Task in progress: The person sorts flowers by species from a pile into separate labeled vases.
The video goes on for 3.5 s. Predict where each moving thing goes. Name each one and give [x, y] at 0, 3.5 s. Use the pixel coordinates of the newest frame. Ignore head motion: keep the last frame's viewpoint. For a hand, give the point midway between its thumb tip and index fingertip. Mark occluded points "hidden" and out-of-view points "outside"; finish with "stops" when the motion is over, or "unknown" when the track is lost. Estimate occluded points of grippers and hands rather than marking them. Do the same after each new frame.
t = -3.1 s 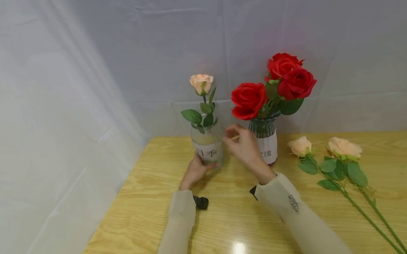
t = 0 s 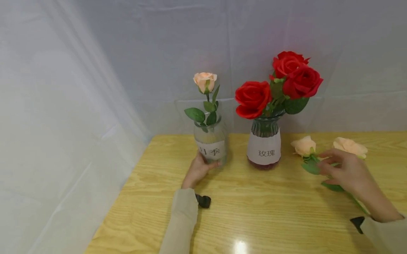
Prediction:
peach rose with leafy stem: [320, 167] [358, 155]
right hand: [308, 158] [345, 183]

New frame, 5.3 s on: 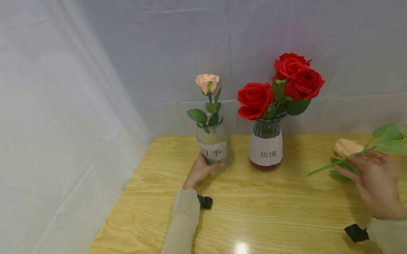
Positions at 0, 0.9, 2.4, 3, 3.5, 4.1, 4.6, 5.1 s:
peach rose with leafy stem: [385, 142] [377, 131] [345, 128] [331, 130] [324, 133] [317, 131] [314, 126] hidden
right hand: [343, 155] [330, 141] [294, 126] [279, 126] [264, 131] [256, 125] [256, 118] unknown

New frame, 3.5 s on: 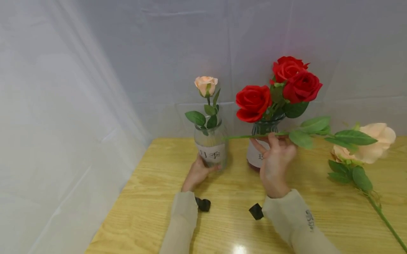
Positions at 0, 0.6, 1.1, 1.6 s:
peach rose with leafy stem: [322, 135] [315, 134] [311, 129] hidden
right hand: [263, 133] [255, 127] [254, 120] unknown

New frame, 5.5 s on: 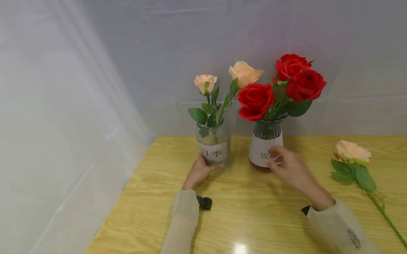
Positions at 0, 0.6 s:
right hand: [261, 156] [278, 160]

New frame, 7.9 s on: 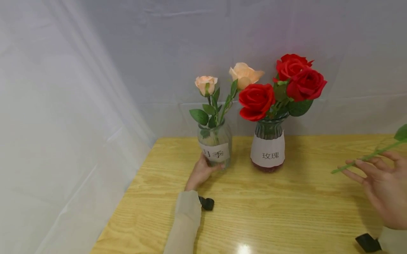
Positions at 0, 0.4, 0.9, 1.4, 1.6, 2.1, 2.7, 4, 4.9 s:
peach rose with leafy stem: [396, 143] [394, 142] [382, 130] [368, 126] [359, 125] [346, 118] [333, 119] [290, 118] hidden
right hand: [353, 162] [345, 151] [331, 142] [315, 137] [307, 136] [291, 132] [273, 129] [241, 115] unknown

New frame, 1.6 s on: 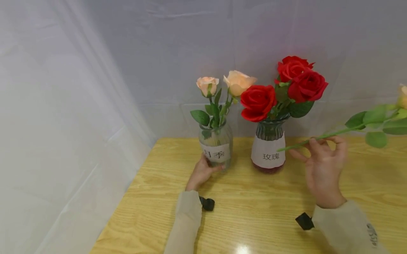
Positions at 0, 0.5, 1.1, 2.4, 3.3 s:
peach rose with leafy stem: [359, 126] [347, 119] [334, 120] [291, 119] hidden
right hand: [308, 137] [292, 133] [274, 129] [243, 116] unknown

